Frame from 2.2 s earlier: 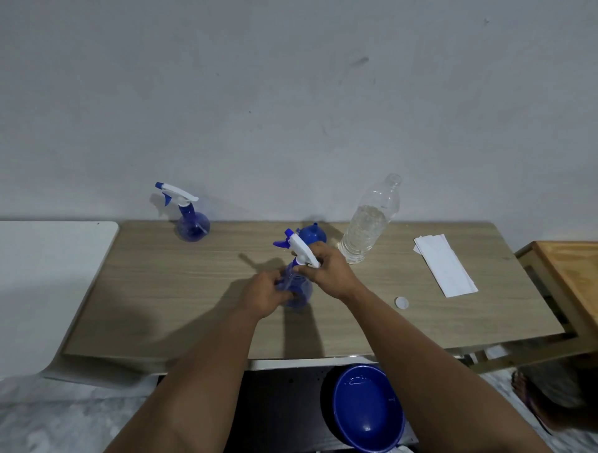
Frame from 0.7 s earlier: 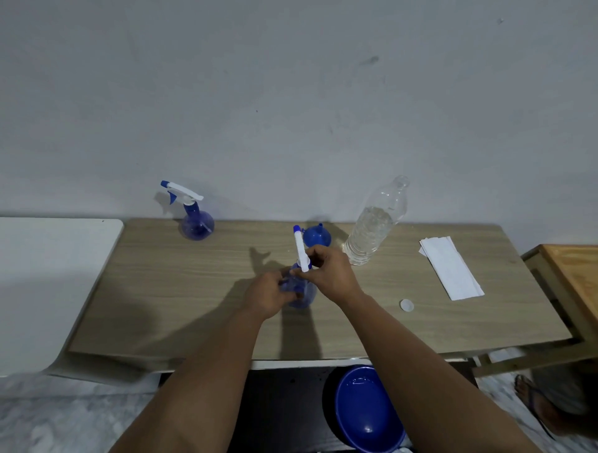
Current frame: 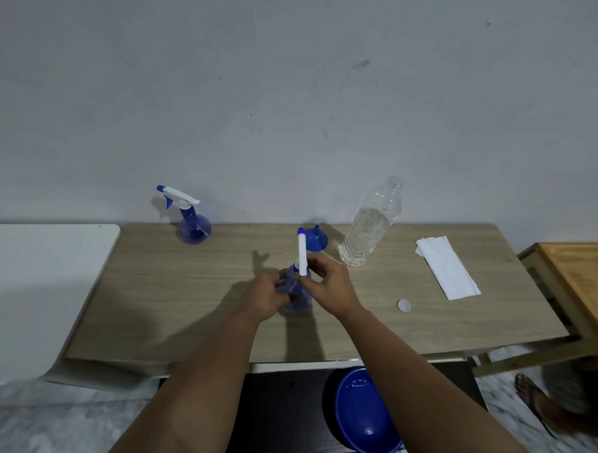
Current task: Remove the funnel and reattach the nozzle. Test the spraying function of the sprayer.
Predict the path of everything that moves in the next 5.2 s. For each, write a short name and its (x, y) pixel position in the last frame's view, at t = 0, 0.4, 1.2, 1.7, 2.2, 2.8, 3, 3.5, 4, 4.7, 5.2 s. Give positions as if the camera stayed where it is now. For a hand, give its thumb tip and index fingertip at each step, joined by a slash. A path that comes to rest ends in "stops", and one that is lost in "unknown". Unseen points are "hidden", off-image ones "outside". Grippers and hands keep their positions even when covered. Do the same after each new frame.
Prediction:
tall blue spray bottle: (297, 293) (297, 294) (296, 293) (295, 292) (291, 290) (295, 343) (295, 374) (283, 375) (284, 381) (285, 378) (260, 333)
white and dark blue spray nozzle: (303, 253) (302, 254) (302, 252) (300, 251) (304, 250) (257, 281) (245, 317) (232, 316) (232, 321) (231, 320) (227, 273)
left hand: (294, 298)/(292, 286) (291, 300)/(292, 286) (289, 294)/(290, 284) (291, 298)/(292, 279) (298, 296)/(286, 281) (221, 325)/(197, 300) (209, 341)/(181, 318) (201, 343)/(173, 321) (198, 343)/(169, 321) (196, 341)/(170, 318) (225, 320)/(202, 300)
right hand: (297, 276)/(301, 265) (297, 279)/(309, 272) (294, 276)/(308, 269) (296, 272)/(294, 262) (285, 267)/(304, 241) (253, 298)/(252, 301) (243, 330)/(255, 337) (227, 332)/(235, 335) (226, 336)/(242, 338) (222, 335)/(232, 330) (221, 285)/(236, 290)

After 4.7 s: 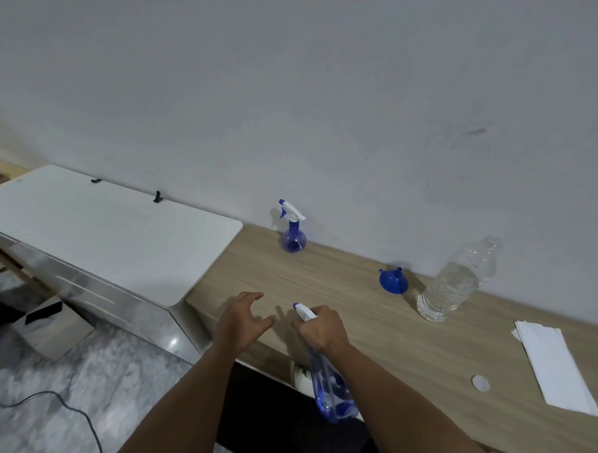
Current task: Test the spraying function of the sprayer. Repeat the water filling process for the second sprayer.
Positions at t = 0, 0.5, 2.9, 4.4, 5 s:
tall blue spray bottle: (332, 390) (322, 338) (324, 244) stops
white and dark blue spray nozzle: (305, 312) (313, 273) (324, 212) stops
round blue spray bottle: (293, 239) (293, 239) (281, 250) (378, 327) (372, 332)
white and blue spray nozzle with tube: (292, 209) (292, 209) (281, 220) (391, 304) (385, 306)
left hand: (274, 318)/(261, 294) (300, 311)/(286, 291) (277, 257)/(286, 250) (383, 339)/(387, 318) (365, 332)/(367, 330)
right hand: (294, 322)/(302, 324) (305, 282)/(315, 290) (276, 236)/(285, 231) (384, 318)/(385, 310) (375, 315)/(378, 322)

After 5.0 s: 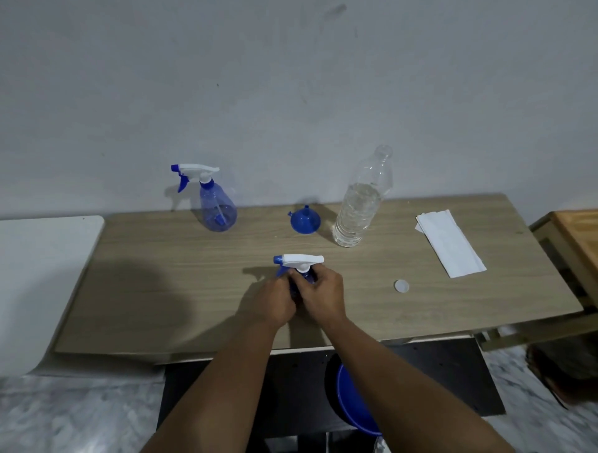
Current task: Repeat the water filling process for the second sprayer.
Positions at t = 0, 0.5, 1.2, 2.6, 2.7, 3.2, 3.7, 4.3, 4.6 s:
round blue spray bottle: (296, 289) (299, 283) (297, 286) (303, 281) (303, 280) (298, 279) (295, 277) stops
white and blue spray nozzle with tube: (299, 261) (303, 258) (300, 257) (332, 239) (336, 262) (327, 268) stops
blue plastic funnel: (305, 219) (305, 219) (305, 219) (305, 219) (305, 219) (305, 219) (296, 221) (302, 241) (299, 231)
left hand: (290, 291)/(291, 287) (300, 292)/(297, 274) (298, 288)/(295, 274) (312, 294)/(296, 269) (312, 293)/(295, 263) (306, 291)/(290, 261) (300, 287)/(286, 263) (305, 284)/(286, 257) (304, 286)/(288, 262)
right hand: (293, 272)/(298, 278) (293, 275)/(304, 263) (292, 276)/(294, 257) (335, 249)/(340, 260) (339, 271)/(343, 276) (335, 264)/(340, 262) (303, 222)/(302, 215) (302, 250)/(303, 221) (288, 241)/(298, 217)

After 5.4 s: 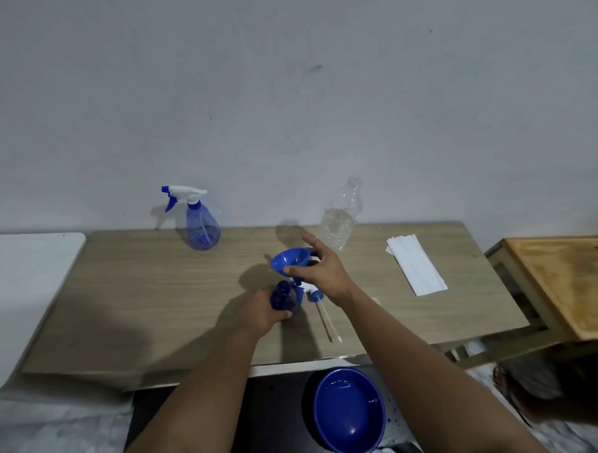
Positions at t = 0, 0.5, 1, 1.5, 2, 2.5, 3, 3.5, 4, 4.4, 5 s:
blue plastic funnel: (292, 262) (285, 264) (285, 275) (289, 265) stops
clear plastic water bottle: (341, 216) (341, 216) (341, 216) (341, 216) (341, 216) (341, 216) (339, 224) (343, 222) (369, 206) (354, 256) (345, 306)
left hand: (292, 316)/(285, 300) (295, 314)/(289, 296) (298, 313)/(292, 302) (298, 300)/(291, 287) (296, 297)/(297, 288) (296, 301)/(272, 269) (304, 289)/(269, 243) (305, 281)/(278, 241) (307, 284)/(280, 246) (304, 284)/(285, 253) (299, 286)/(277, 246)
right hand: (285, 274)/(301, 239) (280, 279)/(296, 246) (280, 299)/(293, 260) (281, 286)/(297, 250) (281, 285)/(299, 245) (316, 261)/(324, 250) (323, 228)/(356, 207) (331, 219)/(351, 212) (359, 199)/(382, 189) (341, 237)/(357, 213) (319, 274)/(322, 258)

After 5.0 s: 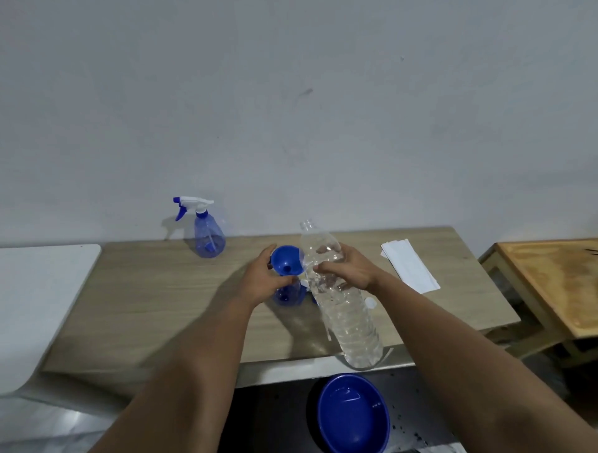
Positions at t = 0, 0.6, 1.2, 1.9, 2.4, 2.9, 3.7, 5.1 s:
clear plastic water bottle: (340, 297) (346, 321) (350, 323) (356, 316) (356, 312) (357, 312) (355, 313) (341, 222)
left hand: (298, 281)/(277, 247) (301, 281)/(292, 253) (299, 280)/(288, 252) (298, 277)/(289, 252) (296, 277)/(289, 252) (296, 277)/(288, 251) (297, 278)/(290, 253) (296, 290)/(280, 263)
right hand: (315, 268)/(318, 254) (315, 287)/(314, 281) (318, 291)/(315, 288) (317, 287)/(318, 285) (316, 285)/(320, 284) (317, 285)/(319, 282) (317, 287)/(320, 282) (331, 215)/(350, 201)

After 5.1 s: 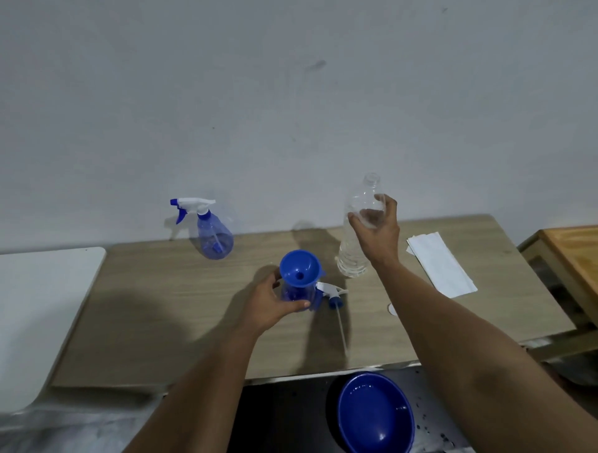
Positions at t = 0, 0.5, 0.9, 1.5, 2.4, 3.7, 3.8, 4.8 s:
white and blue spray nozzle with tube: (330, 290) (330, 290) (330, 290) (330, 290) (330, 290) (319, 289) (318, 289) (306, 214)
blue plastic funnel: (300, 268) (300, 268) (300, 268) (300, 268) (307, 252) (301, 261) stops
left hand: (310, 305)/(292, 271) (300, 302)/(294, 286) (296, 305)/(297, 293) (296, 305)/(296, 292) (295, 305)/(297, 287) (288, 304)/(287, 280) (289, 305)/(287, 281) (290, 317)/(291, 298)
right hand: (349, 216)/(372, 198) (341, 229)/(373, 210) (347, 256)/(367, 239) (326, 247)/(323, 252) (292, 263)/(306, 238) (317, 272)/(318, 260) (321, 282)/(328, 275) (304, 228)/(299, 233)

